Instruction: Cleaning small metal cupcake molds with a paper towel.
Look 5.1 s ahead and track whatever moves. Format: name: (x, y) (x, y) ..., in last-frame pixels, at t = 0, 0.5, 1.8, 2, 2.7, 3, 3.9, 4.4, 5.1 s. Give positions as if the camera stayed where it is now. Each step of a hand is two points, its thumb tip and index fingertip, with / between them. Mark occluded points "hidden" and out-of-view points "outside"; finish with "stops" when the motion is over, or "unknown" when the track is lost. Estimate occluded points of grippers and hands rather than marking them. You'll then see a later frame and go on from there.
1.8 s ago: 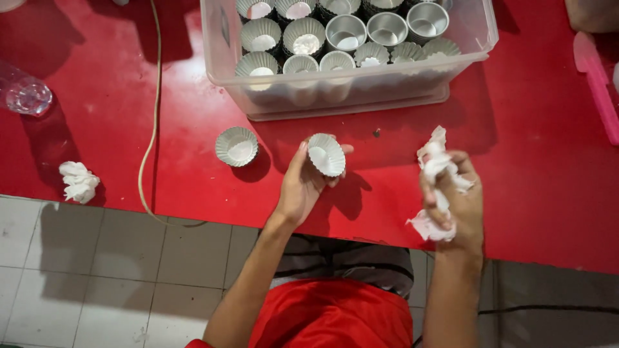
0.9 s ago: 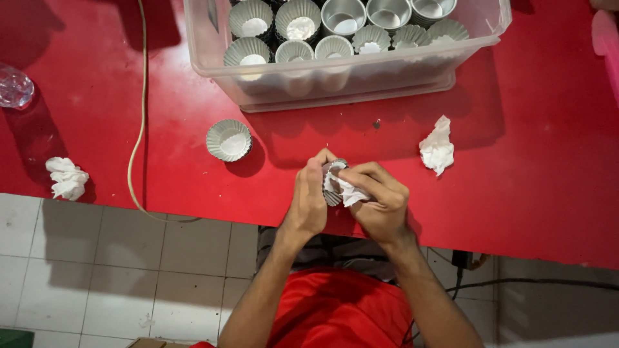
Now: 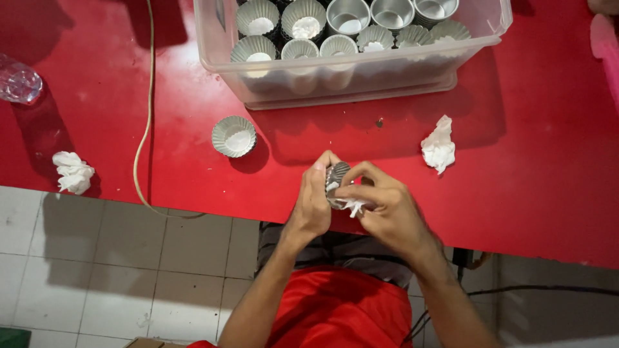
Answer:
right hand: (354, 206)/(332, 194) (352, 198)/(340, 185) (332, 196)/(327, 188) (348, 206)/(329, 196) (345, 204)/(326, 194) (350, 197)/(332, 181) (348, 204)/(336, 182) (350, 210)/(326, 193) (332, 214)/(329, 208)

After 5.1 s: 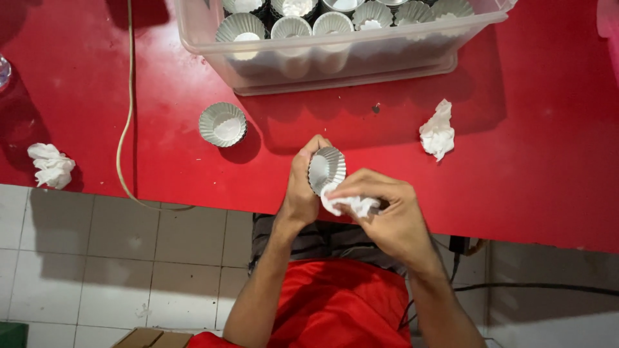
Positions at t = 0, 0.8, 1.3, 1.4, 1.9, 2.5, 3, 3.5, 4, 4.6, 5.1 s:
small fluted metal cupcake mold: (327, 170) (333, 174) (334, 172) (335, 169) (331, 173) (340, 166) (332, 162) (336, 159) (337, 157) (338, 154) (340, 151)
crumpled white paper towel: (352, 203) (347, 196) (347, 196) (346, 192) (352, 185) (349, 184) (342, 186) (346, 191) (348, 189) (348, 188) (348, 180)
left hand: (314, 151)/(337, 166) (319, 151)/(344, 168) (320, 152)/(346, 168) (321, 151)/(346, 166) (320, 152)/(347, 165) (318, 152)/(350, 159) (312, 154)/(342, 154) (314, 151)/(343, 135) stops
right hand: (331, 203)/(328, 197) (326, 200)/(324, 190) (327, 197)/(326, 189) (327, 195)/(328, 187) (331, 184)/(331, 176) (329, 179)/(329, 170) (321, 184)/(320, 172) (330, 188)/(323, 175) (334, 182)/(327, 172) (325, 188)/(325, 180) (328, 182)/(329, 171)

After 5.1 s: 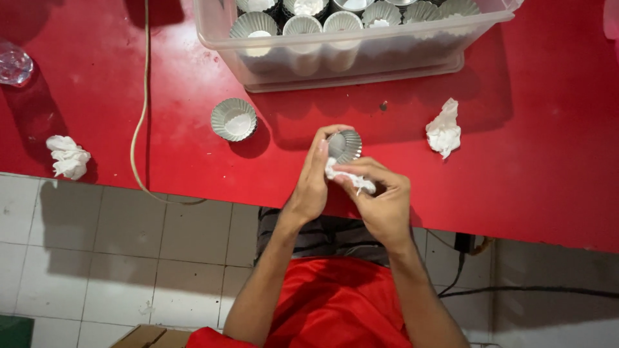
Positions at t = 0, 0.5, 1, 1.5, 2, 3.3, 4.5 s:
small fluted metal cupcake mold: (343, 149) (345, 149) (344, 153) (342, 154) (341, 149) (329, 157) (330, 156)
crumpled white paper towel: (351, 178) (355, 175) (352, 182) (351, 187) (353, 173) (345, 190) (346, 195)
left hand: (321, 142)/(349, 130) (326, 145)/(352, 132) (327, 145)/(352, 132) (321, 145)/(347, 131) (328, 150)/(348, 130) (305, 148)/(341, 143) (310, 152)/(344, 142)
right hand: (331, 179)/(333, 169) (337, 177)/(338, 167) (331, 183)/(332, 173) (330, 185)/(332, 176) (330, 174)/(331, 157) (320, 188)/(319, 172) (319, 190)/(318, 175)

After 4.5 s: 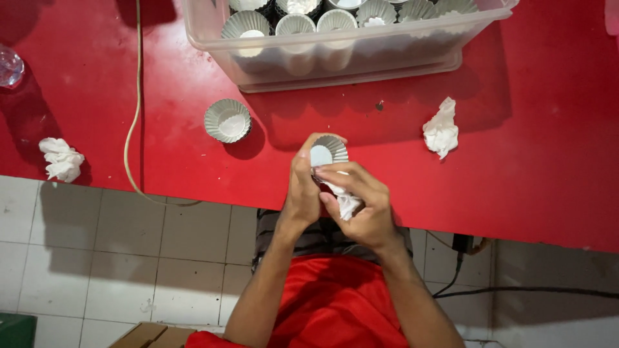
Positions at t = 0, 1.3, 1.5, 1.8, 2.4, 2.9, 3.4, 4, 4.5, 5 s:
small fluted metal cupcake mold: (328, 157) (333, 141) (335, 144) (337, 149) (330, 150) (326, 150) (325, 148) (330, 151) stops
crumpled white paper towel: (344, 196) (346, 181) (354, 188) (359, 195) (367, 185) (350, 190) (340, 184) (352, 185) (359, 191) (360, 194)
left hand: (308, 153)/(343, 143) (317, 155)/(329, 120) (317, 156)/(329, 121) (314, 150)/(336, 126) (315, 154)/(327, 124) (311, 153)/(327, 125) (310, 151)/(328, 124) (314, 156)/(331, 126) (314, 157)/(327, 126) (330, 165)/(322, 133)
right hand: (317, 192)/(316, 176) (332, 172)/(323, 153) (335, 170)/(327, 165) (338, 174)/(332, 171) (344, 167)/(355, 158) (326, 179)/(323, 167) (322, 178)/(318, 162) (325, 169)/(329, 161) (328, 173)/(331, 164) (337, 175)/(333, 169)

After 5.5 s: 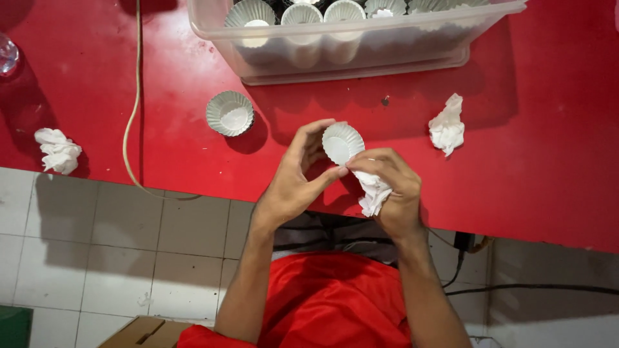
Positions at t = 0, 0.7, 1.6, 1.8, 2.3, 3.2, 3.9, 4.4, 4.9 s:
crumpled white paper towel: (372, 190) (364, 184) (388, 182) (397, 169) (383, 170) (352, 183) (356, 172) (359, 168) (357, 180)
right hand: (347, 183)/(348, 166) (346, 178)/(339, 162) (374, 169)/(363, 161) (392, 149)/(383, 135) (364, 159)/(362, 141) (347, 184)/(335, 165) (352, 178)/(337, 172) (345, 173)/(351, 153) (336, 182)/(342, 171)

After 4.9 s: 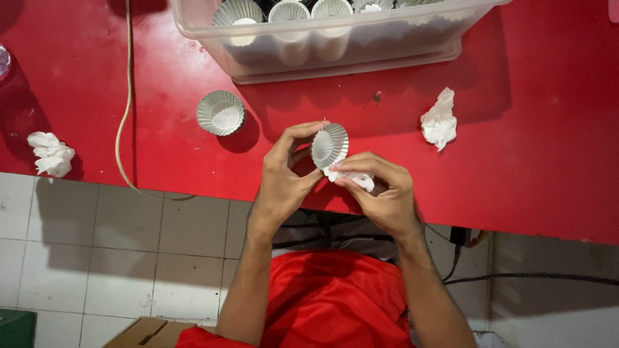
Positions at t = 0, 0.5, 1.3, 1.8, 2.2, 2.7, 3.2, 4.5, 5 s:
right hand: (330, 180)/(336, 169) (329, 181)/(329, 167) (332, 174)/(338, 163) (332, 174)/(335, 161) (338, 174)/(342, 161) (336, 175)/(332, 171) (340, 176)/(341, 169) stops

